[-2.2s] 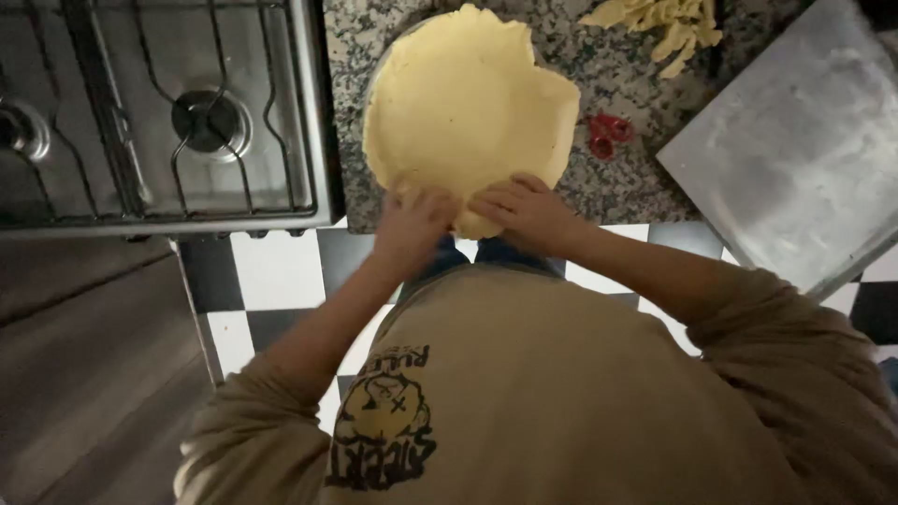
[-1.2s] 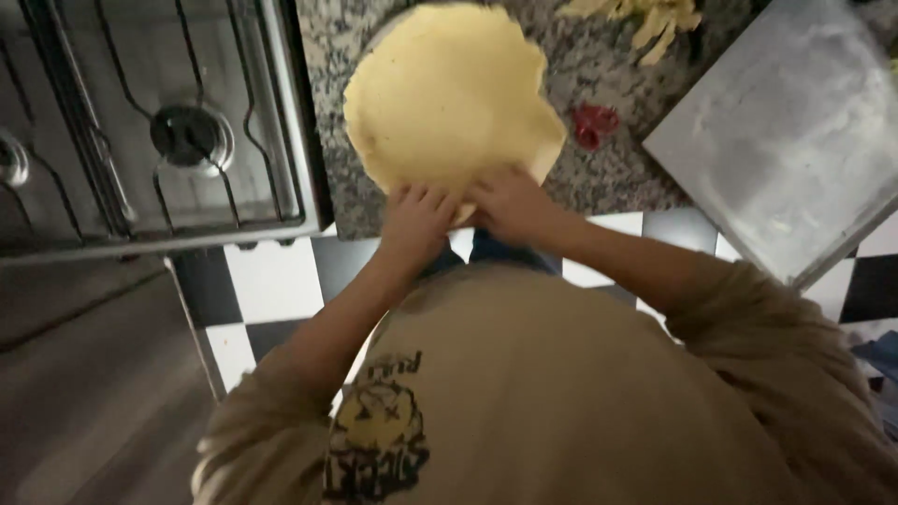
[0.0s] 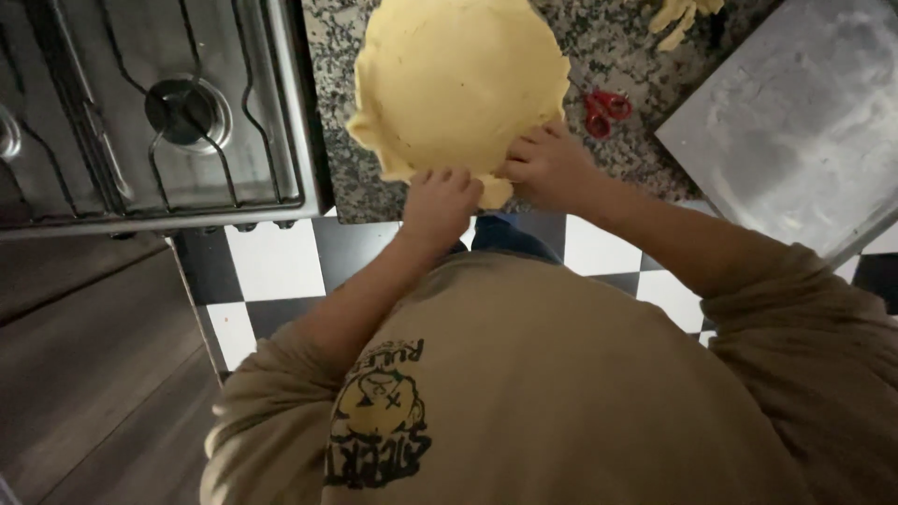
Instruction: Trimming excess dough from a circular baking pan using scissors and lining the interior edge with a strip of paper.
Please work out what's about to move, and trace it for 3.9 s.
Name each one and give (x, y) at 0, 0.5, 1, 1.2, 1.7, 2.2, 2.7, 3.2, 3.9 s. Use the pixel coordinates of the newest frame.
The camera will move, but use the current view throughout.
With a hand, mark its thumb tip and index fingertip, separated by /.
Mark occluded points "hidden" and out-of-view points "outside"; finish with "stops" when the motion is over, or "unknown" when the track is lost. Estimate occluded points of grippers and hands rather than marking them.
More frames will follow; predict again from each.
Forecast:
round baking pan lined with dough: (460, 84) (470, 83) (478, 73) (481, 77) (480, 62) stops
small dough patch: hidden hidden hidden hidden (403, 154) (398, 151) (451, 106) outside outside
left hand: (471, 208)/(471, 194) (468, 199)/(467, 191) (454, 196)/(462, 180) (453, 192)/(465, 172) (412, 158)/(407, 187) (415, 177)/(417, 191) (453, 120)/(462, 112) outside outside
right hand: (514, 178)/(503, 172) (518, 185)/(508, 177) (534, 181)/(519, 172) (533, 192)/(517, 168) (413, 149)/(419, 135) (397, 139)/(419, 127) (472, 120)/(465, 102) (588, 13)/(608, 6) (590, 11)/outside

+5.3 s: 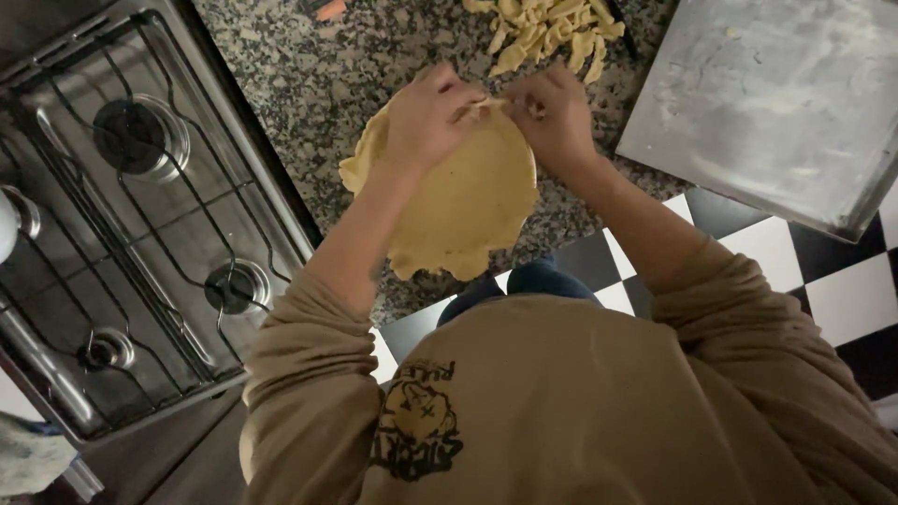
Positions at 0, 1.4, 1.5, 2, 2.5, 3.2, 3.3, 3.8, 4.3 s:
round baking pan lined with dough: (443, 178) (448, 186) (448, 187) (456, 189) (470, 191) (483, 192) (482, 192) (495, 191) (500, 197)
left hand: (475, 106)/(477, 99) (461, 112)/(477, 99) (459, 121)/(475, 98) (458, 106)/(466, 95) (460, 121)/(457, 98) (429, 183)/(392, 161) (424, 175)/(394, 165) (432, 146)/(412, 154) (462, 242)/(453, 202)
right hand: (505, 110)/(510, 94) (496, 114)/(509, 111) (501, 112)/(509, 110) (495, 121)/(502, 97) (498, 115)/(503, 93) (457, 125)/(467, 90) (453, 122)/(465, 90) (452, 129)/(451, 88) (528, 157)/(518, 140)

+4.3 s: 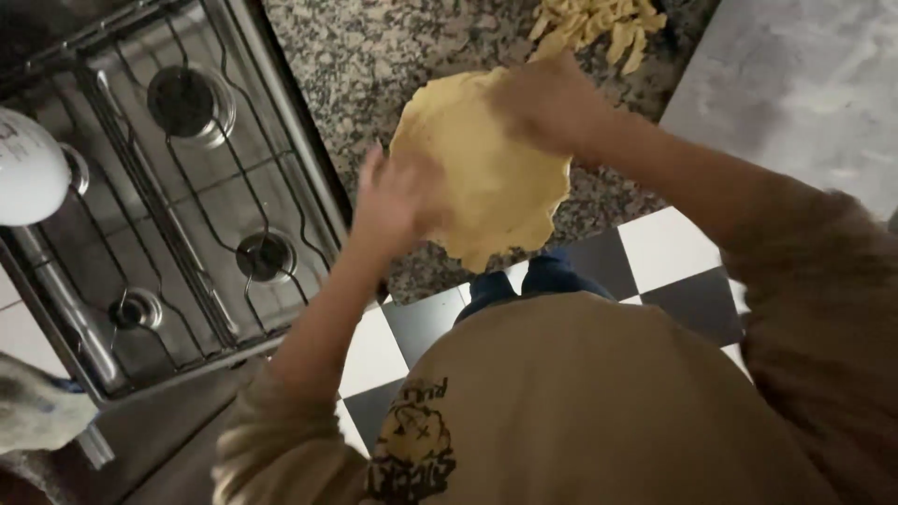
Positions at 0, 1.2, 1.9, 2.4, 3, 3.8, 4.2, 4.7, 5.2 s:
round baking pan lined with dough: (480, 164) (470, 161) (456, 181) (458, 167) (455, 172) (463, 174) (468, 174) (467, 177) (462, 197)
red-handled scissors: hidden (583, 144) (577, 155) (587, 142) (592, 147) (565, 167) (561, 146) stops
left hand: (439, 209)/(431, 167) (489, 256)/(487, 252) (531, 269)/(508, 233) (507, 278)/(499, 229) (421, 212)/(395, 188) (412, 223)/(371, 196) (413, 228)/(375, 199) (408, 224)/(370, 192) (460, 188)/(454, 166)
right hand: (517, 127)/(508, 108) (507, 253)/(511, 246) (581, 185)/(568, 155) (586, 153)/(611, 128) (605, 164)/(611, 136) (562, 188)/(605, 160) (565, 173)/(599, 147) (564, 167)/(591, 138) (553, 177)/(581, 133)

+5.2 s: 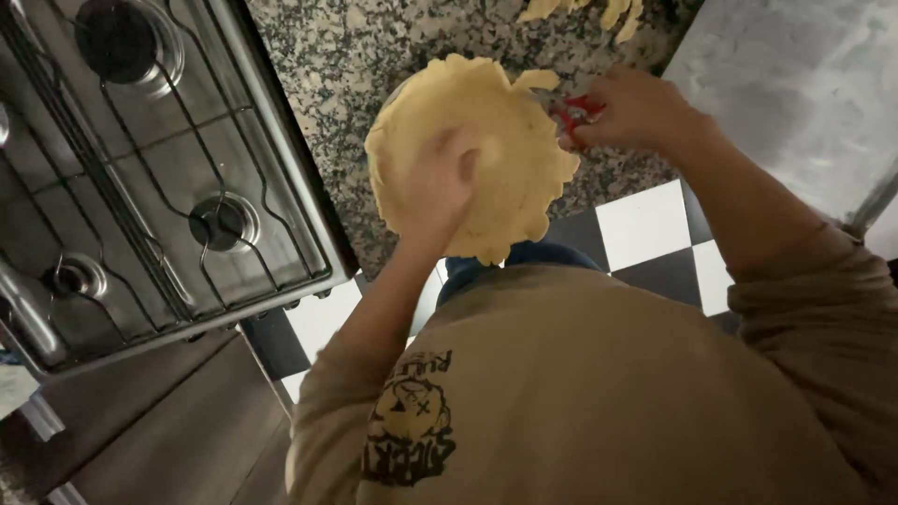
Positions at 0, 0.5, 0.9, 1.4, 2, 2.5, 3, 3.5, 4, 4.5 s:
round baking pan lined with dough: (469, 160) (469, 160) (469, 160) (469, 160) (469, 160) (469, 160) (469, 160) (469, 160) (469, 160) (469, 179)
red-handled scissors: (572, 115) (559, 108) (556, 100) (544, 89) (532, 79) (519, 75) (489, 71) (476, 67) (480, 67) (608, 123)
short tapered dough strip: hidden hidden hidden (501, 66) (483, 63) (485, 62) (469, 59) (464, 59) (470, 48) (518, 26)
left hand: (469, 156)/(463, 132) (481, 127)/(497, 84) (475, 69)/(492, 39) (492, 64)/(491, 55) (466, 69)/(466, 55) (466, 66)/(470, 56) (428, 79)/(430, 67) (428, 78)/(428, 69) (429, 65)/(431, 48) (402, 133)/(380, 123)
right hand: (567, 149)/(596, 104) (569, 137)/(583, 94) (572, 117)/(585, 102) (557, 115)/(567, 76) (551, 102)/(559, 68) (530, 108)/(552, 72) (512, 95)/(525, 54) (508, 87)/(508, 52) (509, 82)/(517, 64) (601, 152)/(613, 144)

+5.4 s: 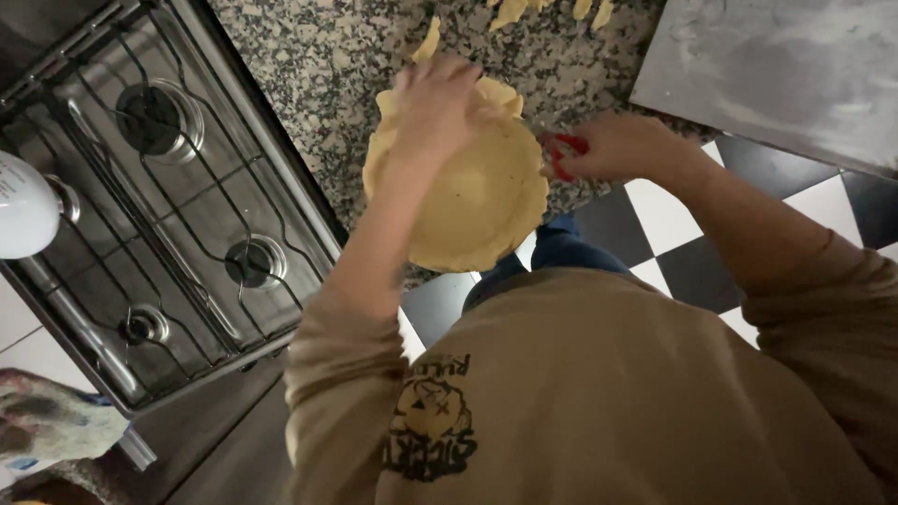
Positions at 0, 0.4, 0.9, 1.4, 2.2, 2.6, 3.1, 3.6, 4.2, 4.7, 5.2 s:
round baking pan lined with dough: (456, 177) (504, 137) stops
red-handled scissors: (560, 153) (563, 165) (566, 166) (563, 148) (557, 120) (553, 116) (545, 113) (521, 96) (512, 93) (505, 90) (506, 86)
left hand: (493, 113)/(476, 69) (515, 113)/(538, 72) (529, 112)/(533, 100) (531, 99)/(534, 92) (502, 82)/(506, 63) (500, 93)/(505, 74) (507, 82)/(512, 78) (477, 78)/(476, 72) (456, 81)/(458, 62) (455, 83)/(458, 65) (438, 87)/(433, 70)
right hand: (548, 177)/(596, 169) (557, 199)/(602, 168) (546, 191)/(588, 172) (557, 172)/(578, 152) (551, 154)/(592, 131) (551, 152)/(585, 121) (552, 131)/(560, 108) (529, 132)/(551, 93) (525, 131)/(543, 80) (526, 117)/(540, 78) (517, 119)/(536, 79)

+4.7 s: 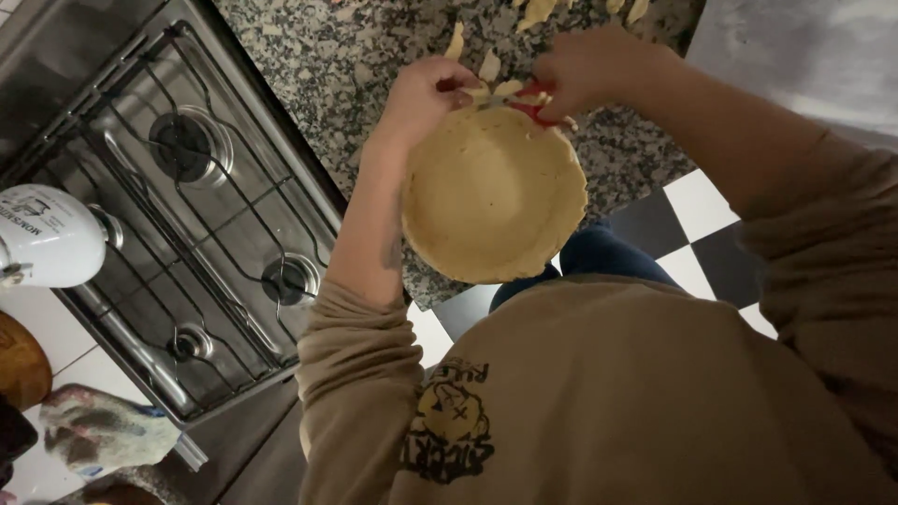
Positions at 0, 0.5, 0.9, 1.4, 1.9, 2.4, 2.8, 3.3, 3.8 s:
red-handled scissors: (522, 100) (523, 96) (513, 95) (499, 99) (477, 106) (465, 115) (462, 123) (497, 103) (621, 129)
long curled dough strip: (476, 91) (469, 90) (475, 92) (462, 102) (445, 115) (431, 129) (432, 132) (458, 74) (461, 84)
left hand: (469, 99)/(471, 80) (451, 104)/(446, 88) (454, 104)/(453, 89) (440, 123)/(437, 113) (418, 139)/(408, 109) (419, 141)/(416, 128) (423, 145)/(421, 129) (453, 113)/(455, 71) (437, 110)/(437, 101)
right hand: (545, 126)/(559, 84) (535, 130)/(553, 86) (527, 119)/(544, 86) (517, 114)/(516, 79) (505, 138)/(493, 83) (493, 135)/(483, 91) (491, 152)/(481, 106) (504, 129)/(533, 93) (605, 149)/(609, 134)

